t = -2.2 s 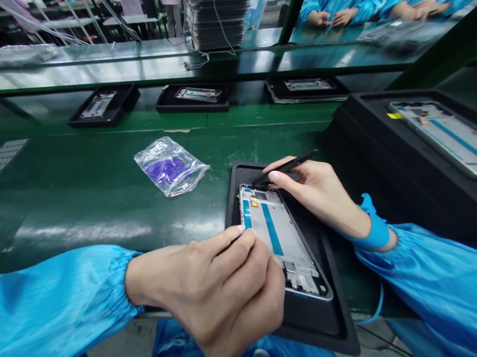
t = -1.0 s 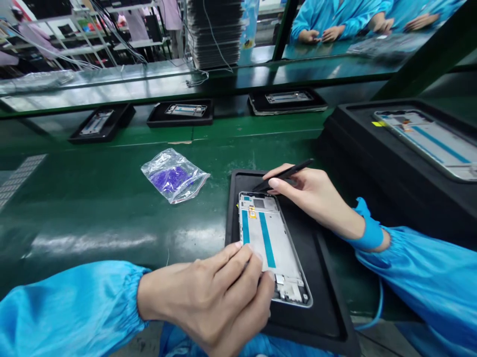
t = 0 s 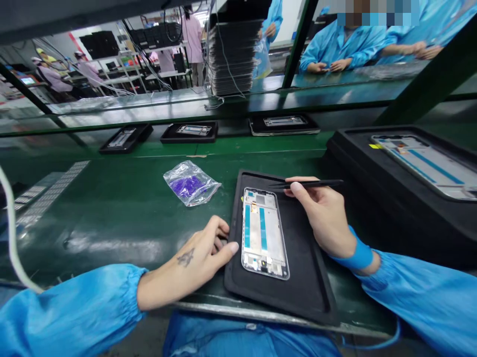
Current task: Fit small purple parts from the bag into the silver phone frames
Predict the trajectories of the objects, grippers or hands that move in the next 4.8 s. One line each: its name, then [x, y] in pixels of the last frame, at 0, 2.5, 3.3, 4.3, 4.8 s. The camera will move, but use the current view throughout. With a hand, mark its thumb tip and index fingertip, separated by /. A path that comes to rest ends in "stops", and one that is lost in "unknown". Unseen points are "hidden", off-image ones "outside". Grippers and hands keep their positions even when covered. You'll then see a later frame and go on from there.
black tweezers: [307, 184] hidden [324, 192] [306, 191] [294, 189]
black foam tray: [277, 246] [194, 136] stops
silver phone frame with yellow tab: [194, 130] [174, 125] [263, 228] [269, 256] [269, 256]
black foam tray with barcode label: [190, 133] [171, 132] [268, 253] [276, 257] [276, 257]
left hand: [236, 245]/[229, 236] [144, 124]/[145, 122] outside/[257, 288] [216, 198]/[219, 201] [198, 189]/[203, 189]

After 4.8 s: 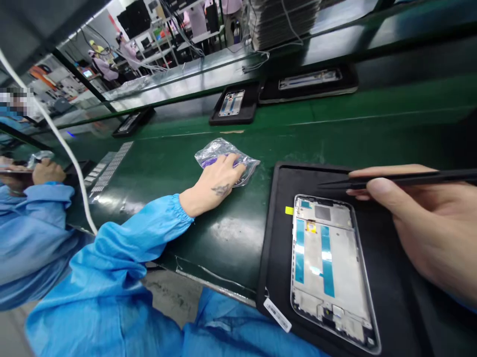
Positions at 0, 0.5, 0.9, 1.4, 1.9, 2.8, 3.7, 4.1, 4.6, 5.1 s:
black tweezers: [402, 180] [416, 184] [410, 182] [411, 182] [411, 183] [410, 182] [400, 193] [401, 189] [406, 187] [410, 188]
black foam tray with worn edge: [308, 84] [308, 84] [308, 84] [308, 84] [308, 84] [308, 84] [263, 100] [340, 126] [341, 139] [341, 139]
silver phone frame: [309, 79] [309, 79] [309, 79] [309, 79] [309, 79] [309, 79] [264, 92] [343, 114] [345, 130] [345, 130]
left hand: [234, 173]/[240, 172] [241, 168]/[238, 171] [250, 161]/[249, 163] [247, 182]/[250, 186] [253, 193]/[249, 199] [230, 167]/[236, 170] [237, 119]/[239, 112] [275, 138]/[283, 139] [240, 153]/[244, 158] [236, 164]/[238, 168]
right hand: [365, 175]/[351, 177] [366, 181]/[351, 183] [363, 181]/[351, 178] [359, 181]/[350, 177] [359, 181]/[349, 178] [359, 182]/[348, 183] [370, 189]/[349, 191] [365, 187]/[350, 185] [358, 188]/[346, 188] [357, 188]/[347, 191]

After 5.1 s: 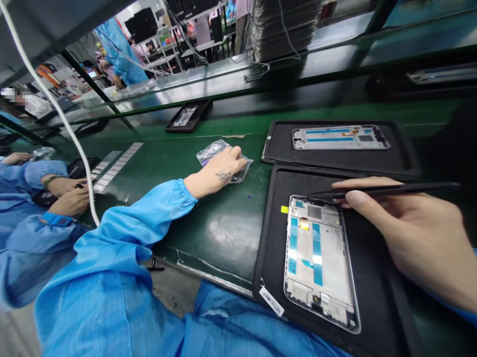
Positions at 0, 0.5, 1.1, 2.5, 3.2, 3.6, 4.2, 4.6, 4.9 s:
black tweezers: [388, 190] [379, 193] [361, 185] [332, 188] [359, 179] [362, 177] [356, 184] [355, 188] [352, 192]
silver phone frame with yellow tab: [320, 260] [320, 260] [320, 260] [320, 260] [323, 261] [341, 259] stops
left hand: [237, 167]/[239, 170] [246, 166]/[245, 169] [281, 193]/[284, 197] [279, 204]/[291, 192] [299, 296]/[301, 290] [305, 293]/[330, 297] [299, 283]/[322, 298] [301, 285]/[312, 271] [305, 284]/[312, 271]
right hand: [344, 190]/[337, 193] [344, 191]/[335, 188] [324, 185]/[316, 182] [306, 190]/[303, 193] [332, 180]/[330, 184] [334, 178]/[332, 182] [327, 187]/[325, 190] [326, 191]/[322, 195] [328, 195]/[320, 193]

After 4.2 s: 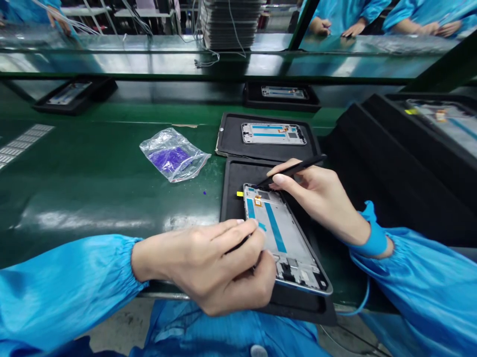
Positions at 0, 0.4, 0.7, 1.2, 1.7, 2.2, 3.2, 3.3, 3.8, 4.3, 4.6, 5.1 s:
left hand: [252, 271]/[270, 278] [253, 270]/[261, 255] stops

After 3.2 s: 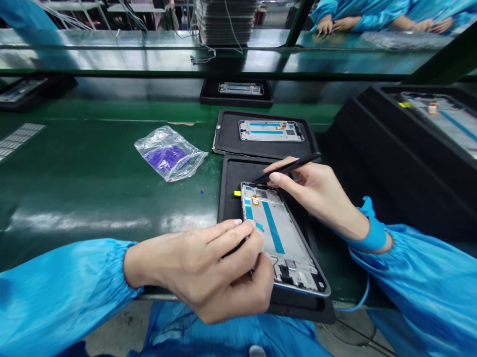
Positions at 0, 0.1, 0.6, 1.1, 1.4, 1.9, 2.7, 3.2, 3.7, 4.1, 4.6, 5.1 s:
black tweezers: [287, 168] [287, 168] [286, 168] [286, 167] [288, 169] [290, 170] [288, 166] [288, 169] [286, 179] [288, 173] [287, 174] [284, 167]
right hand: [269, 173]/[264, 174] [268, 174]/[264, 174] [267, 173]/[263, 174] [268, 171]/[265, 172] [269, 174]/[265, 173] [270, 175]/[265, 174] [268, 172]/[266, 173] [269, 173]/[264, 174] [268, 183]/[261, 180] [270, 175]/[267, 183] [269, 179]/[263, 176] [267, 173]/[264, 173]

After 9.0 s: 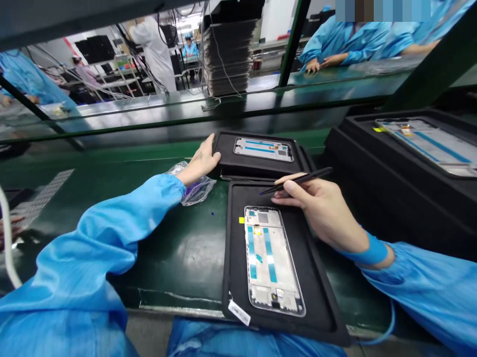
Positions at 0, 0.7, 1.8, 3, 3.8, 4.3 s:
black tweezers: [297, 181] [292, 184] [305, 177] [297, 188] [306, 183] [305, 183]
left hand: [218, 153]/[220, 137] [267, 196]/[258, 206] [259, 193]/[257, 195] [257, 200]/[260, 198] [248, 196]/[254, 203] [243, 195]/[249, 203]
right hand: [282, 180]/[278, 183] [275, 183]/[273, 189] [291, 173]/[287, 176] [277, 188]/[274, 188] [286, 183]/[282, 183] [286, 182]/[282, 186]

